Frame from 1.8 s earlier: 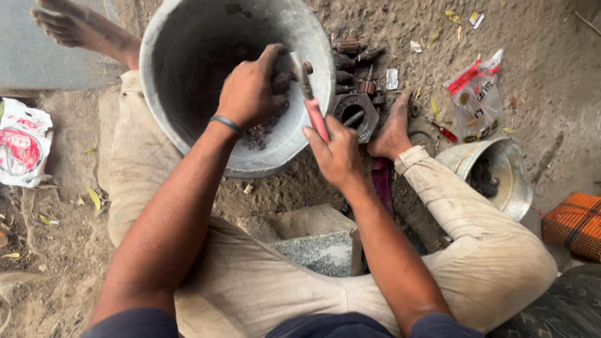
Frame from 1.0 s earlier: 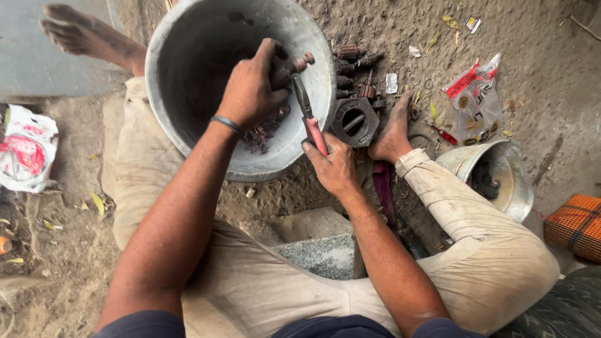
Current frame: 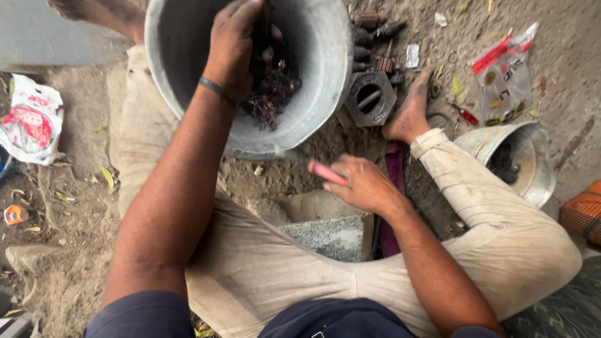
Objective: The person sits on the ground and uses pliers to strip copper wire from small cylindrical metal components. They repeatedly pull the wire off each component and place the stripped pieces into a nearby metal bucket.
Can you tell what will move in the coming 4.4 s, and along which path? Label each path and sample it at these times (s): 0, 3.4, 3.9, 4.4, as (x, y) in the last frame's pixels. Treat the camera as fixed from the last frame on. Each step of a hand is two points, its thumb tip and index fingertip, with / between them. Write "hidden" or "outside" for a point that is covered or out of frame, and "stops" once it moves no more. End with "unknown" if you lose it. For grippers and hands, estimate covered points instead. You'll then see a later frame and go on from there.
cylindrical metal motor armature: (260, 23) (378, 101) (512, 98) (392, 91)
right hand: (329, 190)/(333, 180) (401, 71)/(403, 70) (509, 66)/(510, 57) (430, 71)/(396, 70)

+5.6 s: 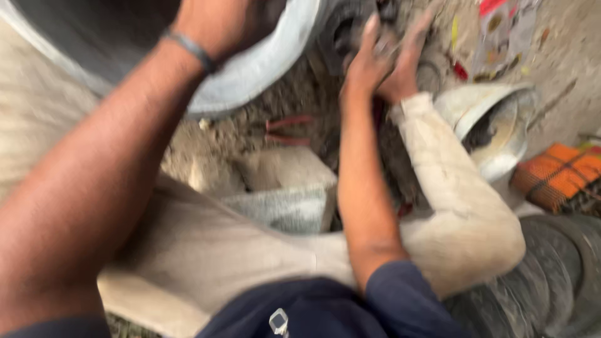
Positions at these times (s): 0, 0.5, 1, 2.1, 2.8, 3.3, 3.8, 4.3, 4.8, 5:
pliers with pink-red handles: (272, 131) (272, 131) (272, 131) (272, 131) (273, 131) (277, 138) (322, 111) (317, 64) (312, 53) (300, 56)
cylindrical metal motor armature: (376, 42) (363, 27) (389, 24) outside outside outside outside outside outside outside
right hand: outside outside outside (301, 24)/(281, 19) (293, 147)/(294, 113) (288, 144)/(287, 114) (329, 151)/(326, 136) (315, 106)/(321, 61) (318, 103)/(329, 65) (303, 104)/(312, 89)

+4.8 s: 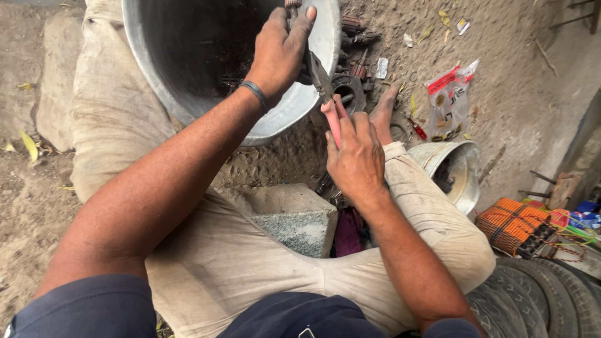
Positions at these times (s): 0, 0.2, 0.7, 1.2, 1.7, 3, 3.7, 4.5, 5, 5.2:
pliers with pink-red handles: (330, 101) (321, 103) (307, 111) (331, 89) (323, 83) (363, 94) (338, 103) (335, 94) (343, 95) (328, 90)
cylindrical metal motor armature: (299, 45) (294, 39) (297, 28) (289, 31) (273, 38) (302, 66) (298, 49) (295, 45) (318, 49) (299, 37)
left hand: (311, 10)/(301, 29) (310, 1)/(307, 24) outside/(315, 21) outside/(301, 6) outside/(284, 14) (292, 70)/(314, 44) (302, 66)/(294, 44) (298, 64)/(289, 42) (335, 77)/(333, 50) (311, 56)/(302, 31)
right hand: (328, 139)/(337, 112) (319, 138)/(324, 129) (320, 153)/(306, 159) (322, 124)/(330, 92) (325, 123)/(328, 92) (364, 136)/(369, 104) (328, 139)/(332, 122) (325, 129)/(336, 117) (348, 133)/(329, 138) (323, 135)/(309, 117)

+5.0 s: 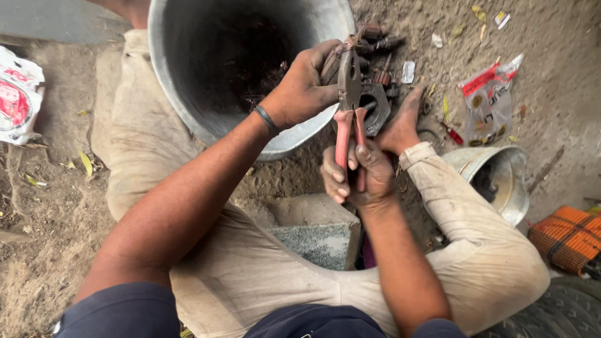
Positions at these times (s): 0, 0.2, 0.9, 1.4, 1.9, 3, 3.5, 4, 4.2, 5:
pliers with pink-red handles: (349, 113) (337, 106) (344, 108) (344, 101) (347, 105) (339, 108) (332, 104) (326, 137) (304, 128) (345, 112)
cylindrical metal motor armature: (332, 64) (314, 53) (322, 63) (316, 61) (313, 57) (327, 63) (310, 58) (294, 40) (287, 33) (315, 56)
left hand: (350, 90)/(347, 63) (326, 70)/(316, 47) (338, 84)/(334, 54) (316, 73)/(305, 42) (316, 71)/(307, 53) (346, 76)/(338, 62) (317, 66)/(306, 56) unknown
right hand: (361, 147)/(343, 152) (338, 148)/(324, 131) (353, 143)/(342, 157) (341, 139)/(332, 134) (338, 137)/(348, 116) (340, 143)/(328, 151) (316, 133)/(312, 134) (318, 169)/(312, 169) (311, 166)/(297, 149) (337, 152)/(342, 126)

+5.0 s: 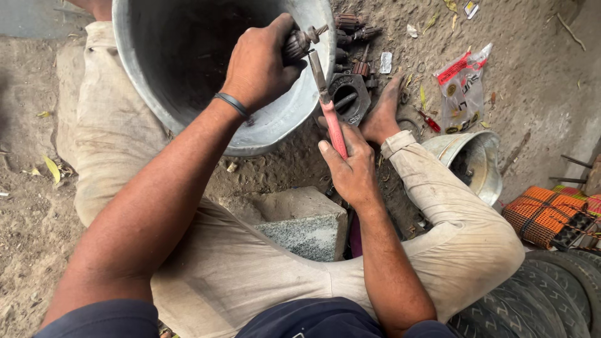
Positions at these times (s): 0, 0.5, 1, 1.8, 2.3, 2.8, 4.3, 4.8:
pliers with pink-red handles: (327, 103) (330, 113) (327, 121) (326, 105) (325, 111) (337, 129) (322, 114) (346, 94)
cylindrical metal motor armature: (294, 46) (302, 51) (309, 62) (301, 56) (303, 59) (319, 71) (291, 42) (298, 49)
left hand: (294, 60)/(289, 33) (290, 54)/(294, 37) (334, 88)/(337, 60) (285, 65)/(290, 42) (290, 61)/(293, 48) (340, 100)/(348, 61) (304, 55)/(292, 36) (312, 43)/(311, 49)
right hand: (321, 144)/(324, 117) (327, 148)/(327, 144) (344, 159)/(329, 162) (318, 141)/(327, 119) (316, 145)/(321, 134) (349, 170)/(338, 178) (330, 149)/(322, 157) (342, 137)/(330, 143)

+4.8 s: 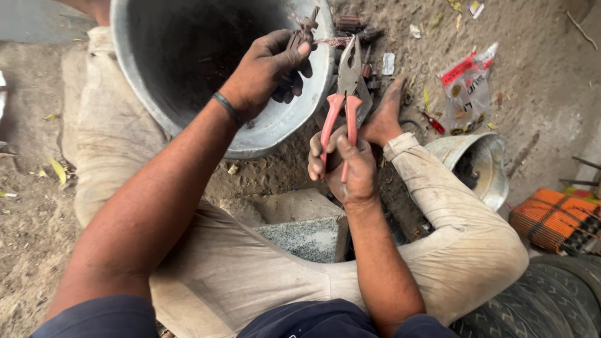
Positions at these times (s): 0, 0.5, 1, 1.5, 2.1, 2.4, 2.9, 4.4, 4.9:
pliers with pink-red handles: (345, 98) (334, 100) (330, 110) (309, 109) (321, 104) (325, 100) (295, 93) (299, 87) (305, 91)
cylindrical metal motor armature: (296, 53) (300, 63) (299, 76) (289, 66) (296, 79) (285, 74) (268, 67) (261, 40) (264, 47)
left hand: (310, 47)/(309, 52) (301, 44)/(307, 67) (308, 43)/(299, 83) (301, 40)/(299, 66) (311, 61)/(305, 84) (296, 44)/(297, 71) (287, 59)/(262, 69) (268, 53)/(254, 28) (273, 60)/(254, 32)
right hand: (340, 140)/(329, 146) (323, 135)/(335, 110) (324, 142)/(323, 142) (305, 143)/(302, 157) (310, 137)/(309, 144) (311, 134)/(308, 137) (285, 106)/(281, 114) (295, 123)/(303, 101) (300, 127)/(306, 128)

